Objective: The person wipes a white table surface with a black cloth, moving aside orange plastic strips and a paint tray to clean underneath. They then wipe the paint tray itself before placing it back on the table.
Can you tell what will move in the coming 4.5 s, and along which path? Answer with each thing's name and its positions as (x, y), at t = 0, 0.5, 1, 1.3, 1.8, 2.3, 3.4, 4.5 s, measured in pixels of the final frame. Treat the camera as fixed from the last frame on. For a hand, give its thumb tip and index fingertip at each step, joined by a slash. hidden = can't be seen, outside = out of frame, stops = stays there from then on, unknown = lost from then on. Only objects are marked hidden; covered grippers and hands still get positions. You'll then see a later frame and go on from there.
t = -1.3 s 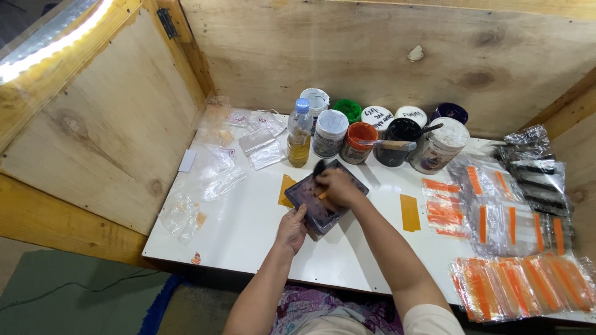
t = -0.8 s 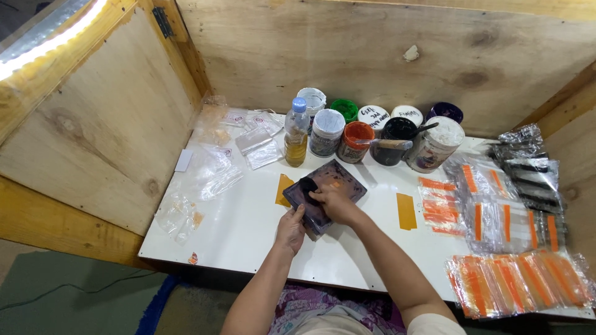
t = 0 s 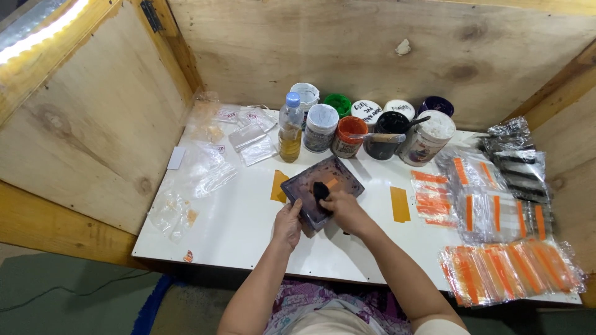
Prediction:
dark-framed tray with orange paint: (322, 192) (322, 190) (332, 184) (323, 180) (323, 193) stops
black cloth: (321, 192) (340, 175) (343, 193) (371, 194) (373, 198) (375, 198) stops
small yellow squeegee: hidden hidden hidden (325, 201) (326, 219) (326, 219) (322, 218) (322, 201)
left hand: (303, 195)/(305, 197) (309, 200)/(309, 197) (329, 208)/(323, 203) (323, 213)/(318, 206) (322, 231)/(323, 214) (289, 193)/(321, 184) (333, 225)/(309, 199) (318, 201)/(318, 204)
right hand: (335, 206)/(318, 204) (348, 191)/(335, 185) (345, 190)/(342, 179) (378, 190)/(377, 179) (379, 195)/(380, 186) (384, 191)/(385, 186) (378, 200)/(384, 192) (377, 201)/(380, 196)

